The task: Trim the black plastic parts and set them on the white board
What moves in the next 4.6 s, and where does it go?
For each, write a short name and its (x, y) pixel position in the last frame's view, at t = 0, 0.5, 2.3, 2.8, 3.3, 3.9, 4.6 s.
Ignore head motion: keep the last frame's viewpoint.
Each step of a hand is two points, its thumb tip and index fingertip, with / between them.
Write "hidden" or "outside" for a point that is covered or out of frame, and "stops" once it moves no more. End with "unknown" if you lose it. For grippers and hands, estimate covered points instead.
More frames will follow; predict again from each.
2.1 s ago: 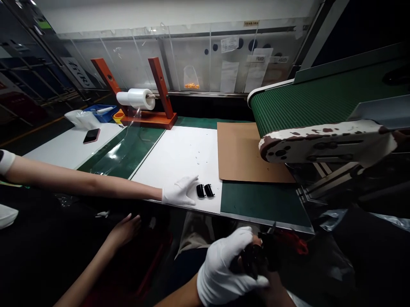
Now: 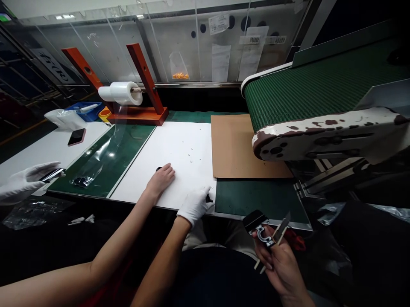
black plastic part: (209, 197) (215, 186) (233, 171) stops
black plastic part: (254, 222) (254, 221) hidden (251, 236) (232, 230) (246, 242) (249, 249)
white-handled trimming knife: (275, 239) (277, 237) hidden hidden hidden (268, 249) hidden
curved plastic sprue: (264, 237) (265, 237) hidden (278, 247) hidden hidden hidden
left hand: (181, 179)/(181, 175) (222, 181)/(221, 173) (177, 214)/(182, 209) (247, 241)/(254, 230) (243, 245)/(242, 211) (264, 270)/(252, 214) (268, 281)/(259, 219)

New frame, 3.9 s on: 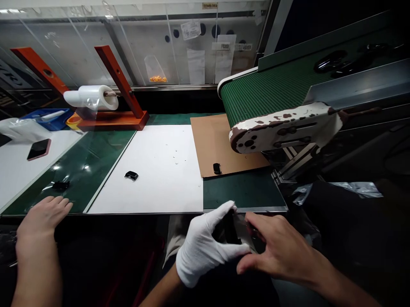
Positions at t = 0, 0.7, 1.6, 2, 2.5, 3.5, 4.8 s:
white-handled trimming knife: (249, 230) hidden (241, 221) (244, 224) (242, 218) (241, 224) hidden
left hand: (246, 250)/(233, 203) (250, 258)/(238, 206) (247, 253)/(233, 204) (251, 251)/(233, 198) (249, 260)/(236, 204) (244, 254)/(234, 206) (246, 252)/(230, 204)
right hand: (233, 267)/(251, 240) (235, 276)/(240, 236) (235, 266)/(241, 235) (238, 267)/(246, 242) (235, 279)/(240, 231) (235, 273)/(243, 238) (233, 267)/(242, 239)

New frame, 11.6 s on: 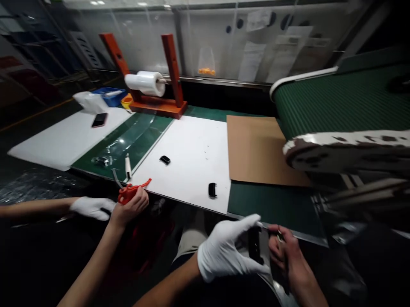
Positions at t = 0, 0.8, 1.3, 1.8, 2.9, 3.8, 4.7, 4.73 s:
black plastic part: (255, 244) (284, 270) (283, 263) (277, 256) (274, 251) (283, 266) (275, 258) (275, 258)
white-handled trimming knife: (280, 238) (283, 247) (281, 244) (278, 244) (289, 255) (288, 266) (314, 261) (314, 262)
left hand: (274, 282)/(265, 220) (291, 302)/(280, 222) (289, 294)/(276, 221) (284, 283)/(269, 220) (281, 279)/(263, 215) (266, 256)/(282, 234) (280, 289)/(262, 215) (281, 289)/(262, 216)
right hand: (288, 239)/(265, 232) (269, 293)/(281, 266) (268, 292)/(277, 259) (272, 292)/(277, 256) (277, 289)/(286, 266) (278, 263)/(274, 272) (287, 254)/(287, 257) (285, 256)/(286, 258)

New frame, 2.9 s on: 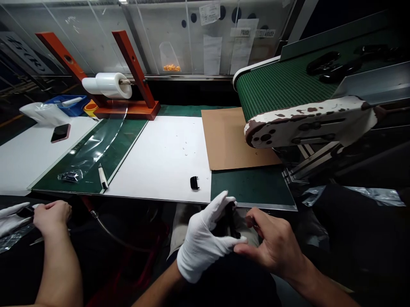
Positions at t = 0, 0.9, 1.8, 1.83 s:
black plastic part: (231, 220) (235, 229) (233, 226) (232, 225)
white-handled trimming knife: (249, 222) (251, 231) (271, 222) (271, 222)
left hand: (245, 243)/(226, 193) (233, 228)/(239, 205) (245, 251)/(227, 194) (246, 252)/(227, 195)
right hand: (236, 251)/(249, 232) (242, 231)/(242, 240) (249, 222)/(253, 225) (248, 224)/(252, 226)

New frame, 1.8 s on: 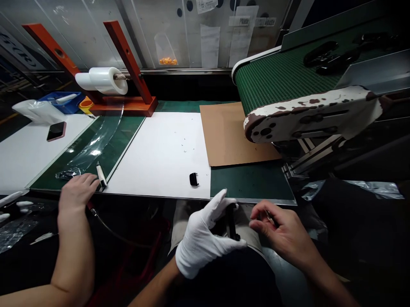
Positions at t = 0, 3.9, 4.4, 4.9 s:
black plastic part: (231, 222) (172, 179) stops
left hand: (245, 247)/(226, 191) (66, 197)/(74, 192) (125, 211)/(129, 210) (250, 245)/(245, 207)

